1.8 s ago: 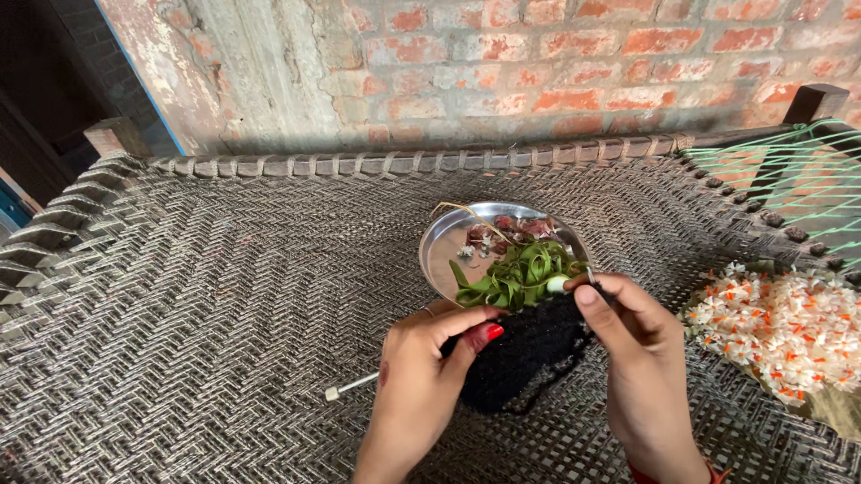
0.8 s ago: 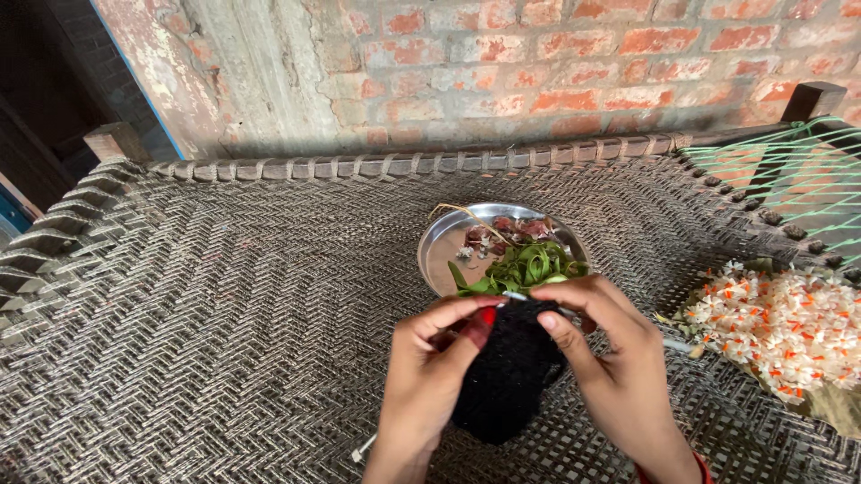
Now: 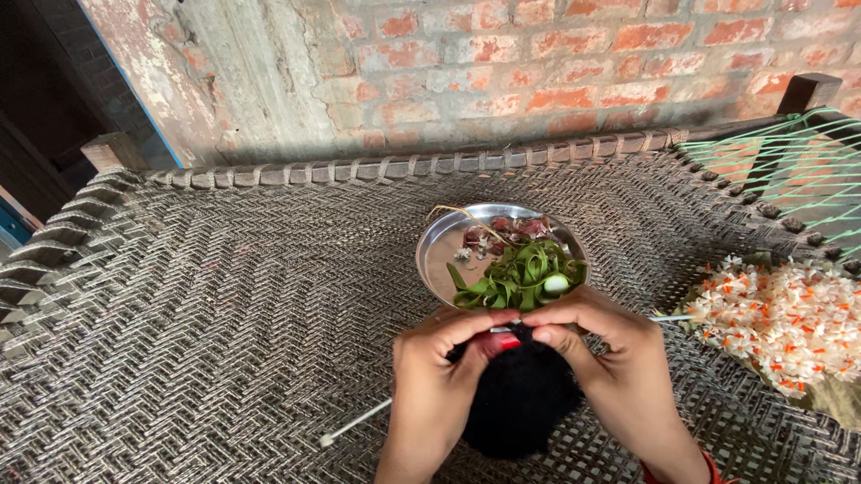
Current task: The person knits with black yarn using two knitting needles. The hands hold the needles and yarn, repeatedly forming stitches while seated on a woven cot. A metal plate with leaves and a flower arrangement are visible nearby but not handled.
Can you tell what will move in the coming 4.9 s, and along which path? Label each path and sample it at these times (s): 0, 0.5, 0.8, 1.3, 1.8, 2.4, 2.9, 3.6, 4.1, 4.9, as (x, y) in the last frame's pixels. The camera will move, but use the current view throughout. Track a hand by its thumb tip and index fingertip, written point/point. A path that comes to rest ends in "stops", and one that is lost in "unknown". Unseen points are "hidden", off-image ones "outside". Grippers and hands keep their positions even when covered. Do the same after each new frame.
black knitted piece with yarn: (519, 394) (505, 348) (460, 327) (507, 401) (506, 382) (503, 348) (492, 371) (519, 385) (502, 373) (478, 326)
knitting needle with white knob: (424, 382) (416, 412) (414, 412) (441, 415) (428, 403) (428, 412) (414, 387) (428, 380) (419, 374) (428, 407)
knitting needle with tan knob: (599, 323) (507, 264) (408, 277) (568, 326) (579, 311) (586, 332) (640, 320) (610, 325) (653, 318) (483, 264)
left hand: (499, 338)/(509, 310) (500, 332)/(485, 319) (480, 325)/(465, 316) (500, 338)/(499, 320) (501, 345)/(503, 325) (499, 324)/(495, 303) (476, 327)/(485, 301) (504, 338)/(511, 312) (488, 332)/(494, 311) (497, 325)/(480, 320)
right hand: (537, 335)/(533, 319) (533, 329)/(543, 319) (503, 344)/(510, 326) (535, 322)/(529, 322) (548, 315)/(547, 306) (534, 317)/(535, 308) (538, 323)/(546, 306) (537, 333)/(544, 312) (551, 324)/(561, 306) (535, 324)/(545, 310)

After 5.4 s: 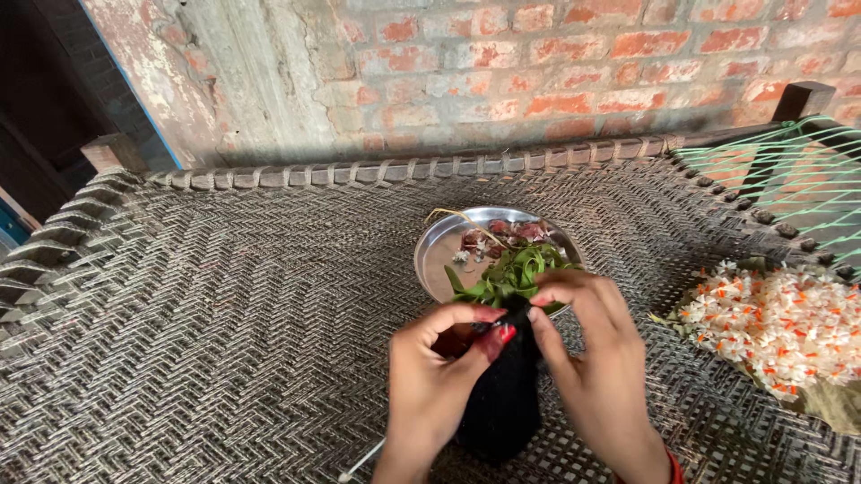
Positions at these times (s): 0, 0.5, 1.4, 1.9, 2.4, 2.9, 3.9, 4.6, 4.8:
black knitted piece with yarn: (502, 386) (498, 384) (489, 349) (483, 365) (505, 379) (473, 317) (499, 378) (500, 341) (488, 363)
knitting needle with white knob: (428, 397) (422, 397) (428, 386) (410, 385) (438, 379) (419, 408) (419, 396) (409, 378) (404, 382)
knitting needle with tan knob: (527, 280) (565, 304) (571, 330) (633, 319) (606, 322) (473, 272) (616, 302) (567, 335) (610, 330)
left hand: (500, 336)/(498, 317) (489, 342)/(498, 320) (479, 315)/(479, 302) (467, 322)/(471, 298) (502, 341)/(508, 316) (484, 332)/(474, 328) (487, 339)/(488, 321) (491, 333)/(497, 307) (474, 326)/(481, 300)
right hand: (536, 314)/(547, 299) (551, 327)/(555, 311) (521, 323)/(531, 314) (546, 329)/(554, 315) (550, 343)/(554, 326) (507, 360)/(510, 347) (542, 330)/(548, 310) (525, 326)/(527, 318) (540, 323)/(547, 312)

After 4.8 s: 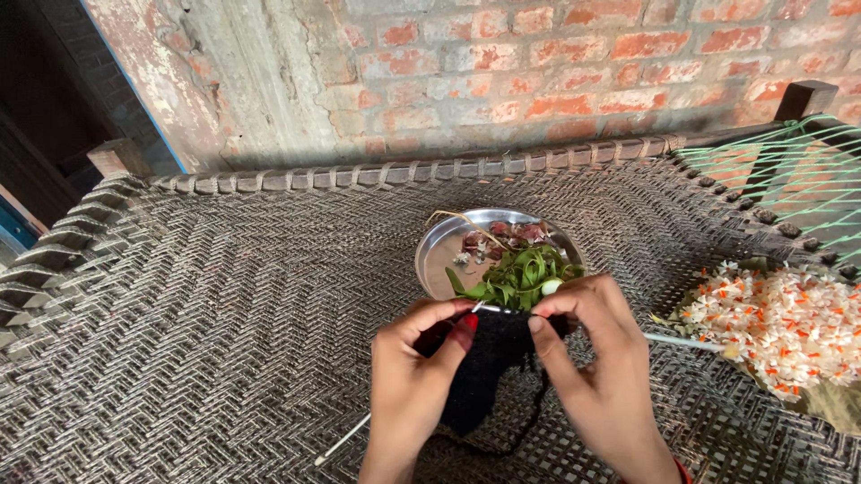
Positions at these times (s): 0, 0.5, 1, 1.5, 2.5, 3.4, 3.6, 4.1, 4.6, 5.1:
black knitted piece with yarn: (484, 363) (497, 374) (501, 373) (505, 380) (515, 398) (496, 358) (489, 374) (486, 363) (490, 367) (493, 375)
knitting needle with white knob: (401, 383) (405, 367) (428, 379) (412, 372) (433, 403) (439, 393) (435, 396) (405, 389) (397, 376) (407, 402)
knitting needle with tan knob: (605, 329) (649, 324) (642, 319) (628, 322) (549, 305) (575, 333) (564, 342) (611, 315) (622, 313) (500, 278)
left hand: (470, 326)/(477, 301) (480, 345)/(489, 319) (490, 338)/(497, 318) (486, 333)/(493, 312) (510, 344)/(508, 323) (494, 321)/(492, 295) (489, 332)/(489, 302) (474, 330)/(482, 311) (471, 331)/(482, 307) (477, 337)/(473, 324)
right hand: (535, 324)/(542, 313) (545, 339)/(551, 327) (561, 329)/(571, 314) (548, 336)/(554, 320) (539, 309)/(539, 297) (531, 318)/(531, 313) (523, 327)/(517, 319) (533, 316)/(526, 301) (525, 328)/(518, 316) (529, 323)/(539, 312)

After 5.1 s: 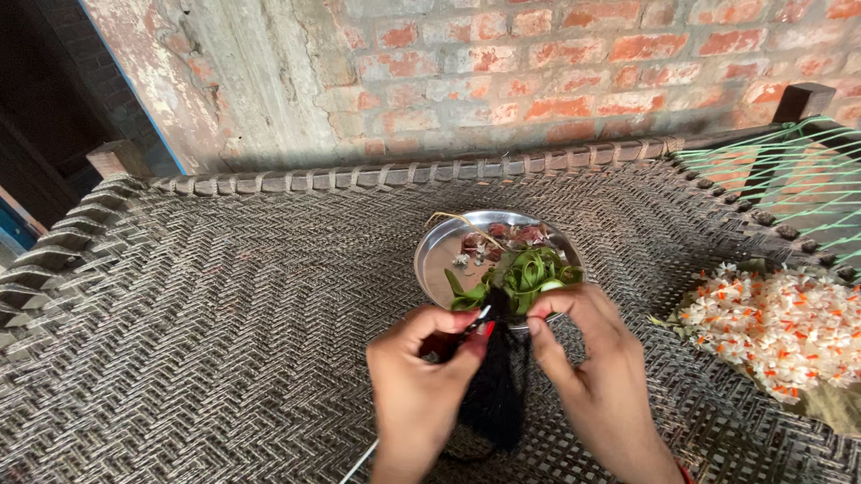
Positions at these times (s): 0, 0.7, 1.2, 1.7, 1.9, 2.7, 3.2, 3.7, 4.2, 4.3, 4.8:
black knitted piece with yarn: (495, 376) (507, 404) (497, 369) (496, 352) (494, 350) (503, 366) (456, 316) (507, 401) (498, 369) (497, 347) (497, 362)
knitting needle with white knob: (409, 403) (434, 415) (414, 400) (409, 406) (413, 382) (422, 388) (425, 407) (443, 413) (411, 406) (417, 391) (420, 406)
knitting needle with tan knob: (502, 280) (567, 337) (607, 317) (571, 346) (592, 332) (595, 323) (417, 258) (564, 320) (608, 310) (606, 322) (564, 346)
left hand: (479, 338)/(475, 325) (497, 342)/(502, 324) (481, 332)/(479, 321) (486, 326)/(486, 306) (483, 326)/(488, 303) (500, 343)/(507, 316) (471, 325)/(470, 315) (500, 339)/(505, 320) (484, 338)/(486, 319) (476, 330)/(475, 310) (493, 328)/(494, 309)
right hand: (532, 324)/(541, 313) (530, 329)/(531, 329) (537, 322)/(543, 308) (529, 328)/(526, 310) (539, 317)/(534, 295) (535, 333)/(530, 317) (504, 361)/(507, 345) (529, 341)/(526, 336) (539, 328)/(537, 309) (537, 323)/(537, 306) (523, 332)/(513, 309)

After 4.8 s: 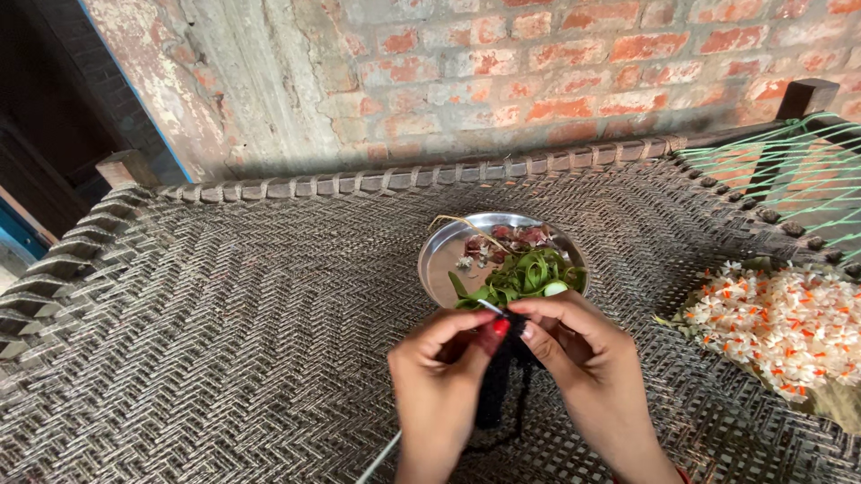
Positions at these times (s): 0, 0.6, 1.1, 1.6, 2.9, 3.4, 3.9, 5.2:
black knitted piece with yarn: (499, 363) (497, 373) (505, 383) (461, 336) (506, 378) (500, 349) (497, 370) (512, 393)
knitting needle with white knob: (422, 407) (410, 390) (438, 387) (409, 398) (437, 402) (416, 395) (417, 376) (431, 410)
knitting needle with tan knob: (565, 347) (625, 317) (576, 321) (409, 281) (569, 344) (618, 321) (616, 317) (581, 306)
left hand: (494, 329)/(495, 311) (470, 334)/(480, 311) (498, 334)/(502, 313) (459, 322)/(455, 317) (494, 329)/(494, 303) (470, 329)/(478, 308) (474, 329)/(485, 311) (487, 347)/(489, 324)
right hand: (524, 334)/(514, 311) (541, 330)/(524, 310) (529, 332)/(521, 314) (495, 347)/(500, 329) (528, 330)/(527, 321) (538, 321)/(528, 299) (529, 331)/(518, 315) (533, 324)/(536, 313)

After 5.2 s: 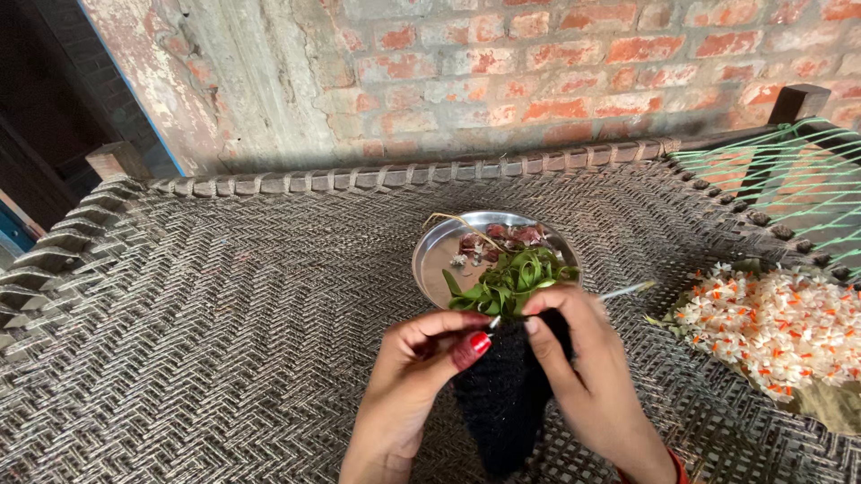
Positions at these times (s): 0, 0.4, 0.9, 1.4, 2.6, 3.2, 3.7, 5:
black knitted piece with yarn: (506, 390) (494, 350) (495, 350) (485, 352) (471, 342) (498, 388) (496, 341) (495, 352)
knitting needle with white knob: (425, 406) (432, 391) (417, 387) (403, 373) (424, 401) (443, 399) (423, 390) (397, 362)
knitting needle with tan knob: (576, 304) (561, 340) (579, 336) (622, 328) (418, 293) (549, 320) (574, 340) (631, 325)
left hand: (482, 344)/(484, 321) (483, 315)/(479, 281) (480, 329)/(485, 311) (455, 329)/(464, 307) (473, 319)/(471, 306) (460, 331)/(467, 309) (470, 321)/(468, 286) (456, 333)/(465, 312)
right hand: (528, 322)/(531, 310) (520, 321)/(517, 313) (528, 321)/(528, 304) (522, 326)/(523, 313) (500, 352)/(505, 337) (526, 319)/(524, 319) (530, 324)/(529, 313) (536, 327)/(539, 314)

